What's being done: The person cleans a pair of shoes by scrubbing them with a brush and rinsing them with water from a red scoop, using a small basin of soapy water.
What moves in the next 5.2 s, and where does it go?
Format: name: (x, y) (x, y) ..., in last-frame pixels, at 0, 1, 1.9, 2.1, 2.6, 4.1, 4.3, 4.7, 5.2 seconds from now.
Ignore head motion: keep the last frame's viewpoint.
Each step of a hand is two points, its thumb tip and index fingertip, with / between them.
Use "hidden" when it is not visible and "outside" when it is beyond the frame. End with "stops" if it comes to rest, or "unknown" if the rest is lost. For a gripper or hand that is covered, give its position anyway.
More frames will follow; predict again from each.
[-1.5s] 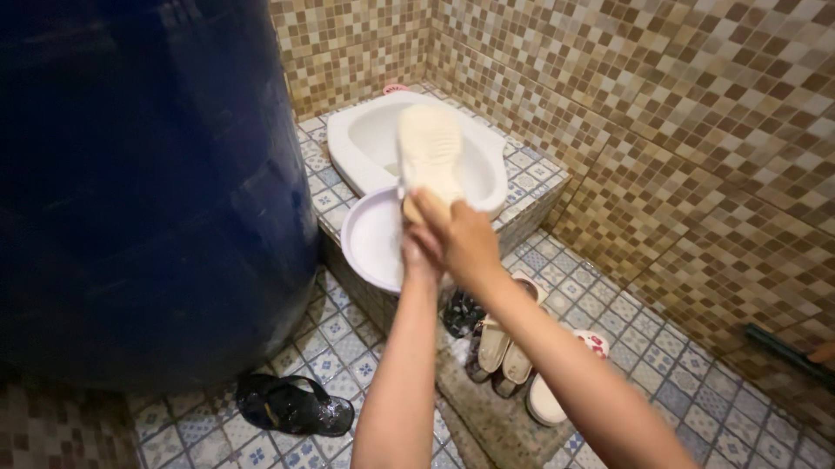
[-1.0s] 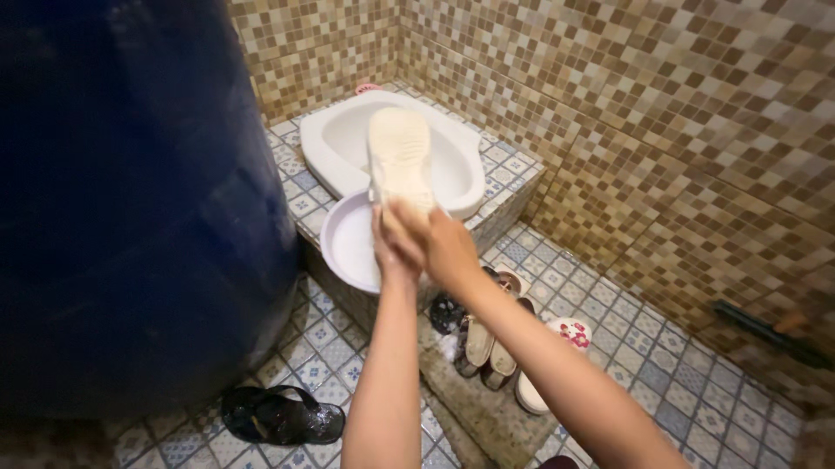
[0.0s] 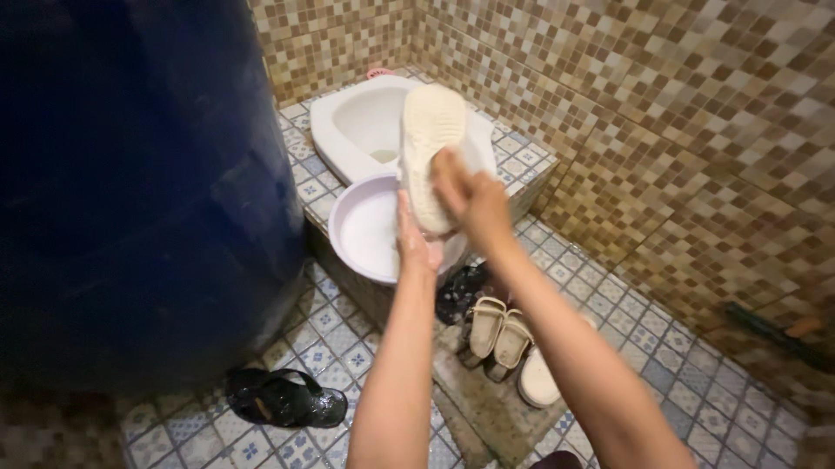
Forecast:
white clog with colorful charms: (429, 154) (441, 145) (448, 161) (429, 154) (461, 197) (443, 197) (432, 196) (410, 165) (431, 185)
wooden scrub brush: (444, 169) (424, 161) (460, 134) (434, 153) (459, 114) (480, 90) (477, 111) (421, 192) (425, 117)
left hand: (399, 200)/(423, 184) (411, 194)/(425, 192) (412, 196)/(428, 188) (411, 200)/(425, 186) (454, 245)/(447, 200) (417, 252)/(423, 213) (412, 246)/(411, 209) (402, 219)/(408, 187) (416, 192)/(432, 193)
right hand: (436, 179)/(450, 178) (419, 168)/(432, 151) (451, 149)/(466, 118) (425, 174)/(437, 132) (445, 138)/(456, 110) (466, 88)/(473, 94) (468, 108)/(480, 95) (412, 208)/(431, 165) (412, 138)/(420, 104)

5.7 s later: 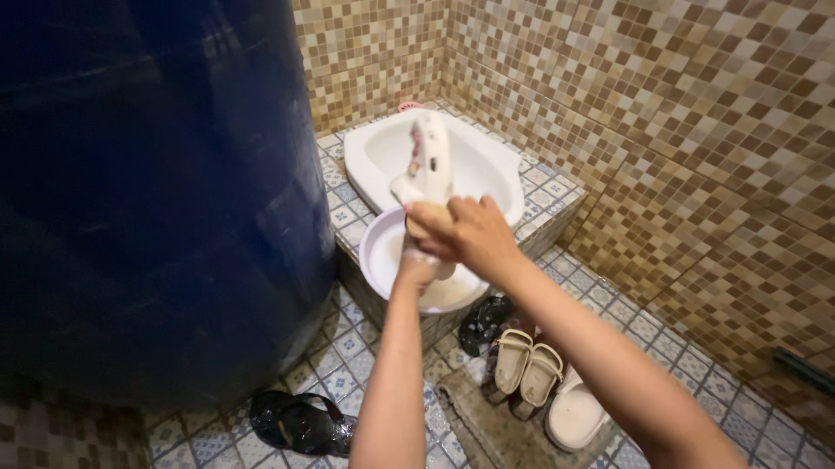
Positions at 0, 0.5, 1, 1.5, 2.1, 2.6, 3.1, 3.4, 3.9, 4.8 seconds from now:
white clog with colorful charms: (428, 180) (390, 186) (375, 206) (377, 203) (377, 200) (384, 199) (396, 213) (377, 217) (382, 193) (393, 184)
wooden scrub brush: (423, 219) (425, 207) (427, 198) (400, 227) (446, 257) (430, 231) (433, 243) (435, 250) (408, 221) (434, 196)
left hand: (447, 244)/(432, 217) (402, 222)/(400, 204) (384, 217)/(392, 209) (391, 217)/(407, 210) (410, 231)/(400, 215) (396, 242)/(402, 238) (417, 244)/(420, 240) (402, 247)/(396, 239) (383, 229)/(396, 213) (424, 242)/(380, 200)
right hand: (426, 247)/(408, 212) (426, 271)/(428, 259) (419, 214)/(423, 212) (398, 247)/(402, 208) (432, 237)/(431, 231) (434, 246)/(421, 210) (426, 264)/(425, 250) (425, 245)/(434, 244) (409, 240)/(408, 193) (430, 176)/(416, 185)

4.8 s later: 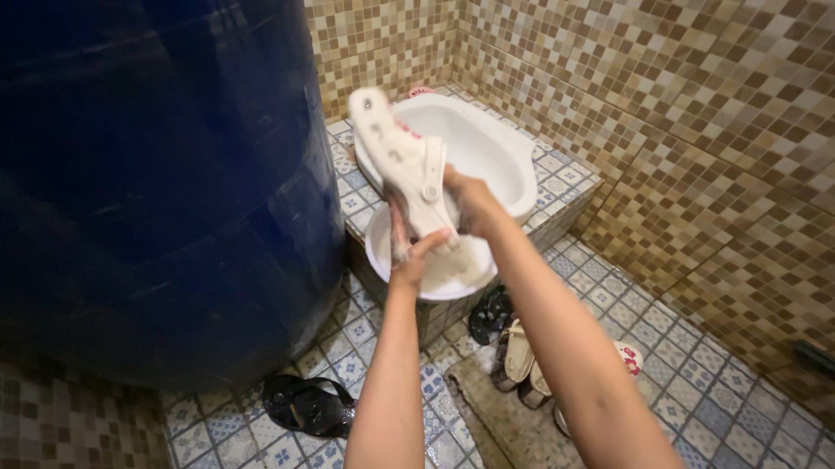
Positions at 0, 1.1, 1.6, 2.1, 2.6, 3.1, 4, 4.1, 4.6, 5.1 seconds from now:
white clog with colorful charms: (411, 172) (401, 201) (410, 188) (440, 198) (454, 206) (461, 203) (429, 212) (433, 205) (422, 197) (403, 191)
wooden scrub brush: (451, 185) (427, 198) (416, 211) (441, 120) (448, 106) (450, 134) (476, 175) (474, 171) (473, 186) (448, 245)
left hand: (441, 233)/(397, 188) (423, 223)/(379, 208) (450, 234)/(394, 192) (459, 241)/(408, 189) (454, 250)/(419, 190) (454, 246)/(442, 196) (440, 230)/(392, 188) (436, 226)/(395, 190) (443, 232)/(387, 171) (425, 230)/(359, 185)
right hand: (449, 164)/(434, 174) (432, 219)/(425, 181) (425, 216)/(414, 189) (439, 142)/(438, 122) (444, 121)/(462, 108) (447, 161)/(451, 129) (463, 181)/(461, 174) (460, 181)/(462, 166) (449, 240)/(460, 148) (431, 241)/(449, 252)

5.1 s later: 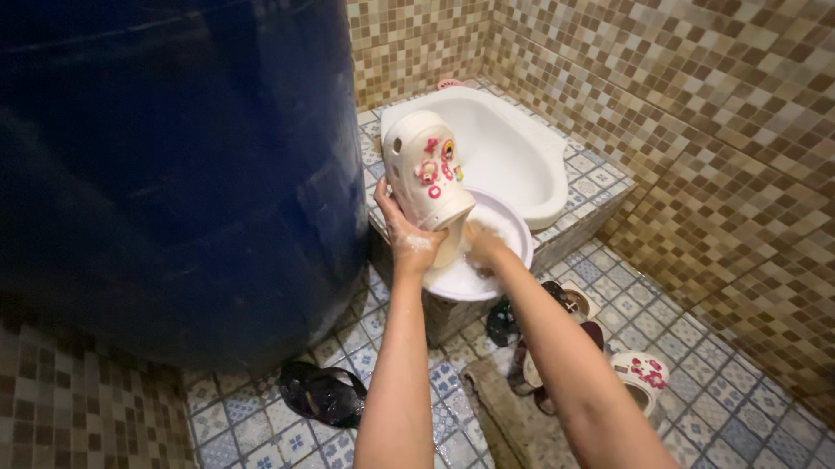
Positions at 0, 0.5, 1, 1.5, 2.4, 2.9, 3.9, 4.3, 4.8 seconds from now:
white clog with colorful charms: (432, 182) (447, 195) (442, 196) (416, 185) (451, 207) (428, 209) (495, 208) (472, 191) (481, 195)
wooden scrub brush: (470, 240) (463, 117) (475, 114) (475, 177) (483, 114) (505, 248) (503, 131) (478, 186) (518, 130)
left hand: (452, 224)/(387, 175) (461, 219)/(404, 176) (415, 200)/(403, 177) (414, 205)/(387, 181) (417, 215)/(417, 204) (411, 207)/(415, 198) (457, 219)/(469, 175) (450, 208)/(444, 167) (458, 209)/(453, 173)
right hand: (453, 235)/(470, 247) (456, 150)/(457, 111) (463, 138)/(470, 101) (464, 196)/(477, 152) (473, 137)/(483, 110) (497, 271)/(501, 229) (486, 162)/(493, 118) (482, 204)/(487, 166) (508, 140)/(525, 113)

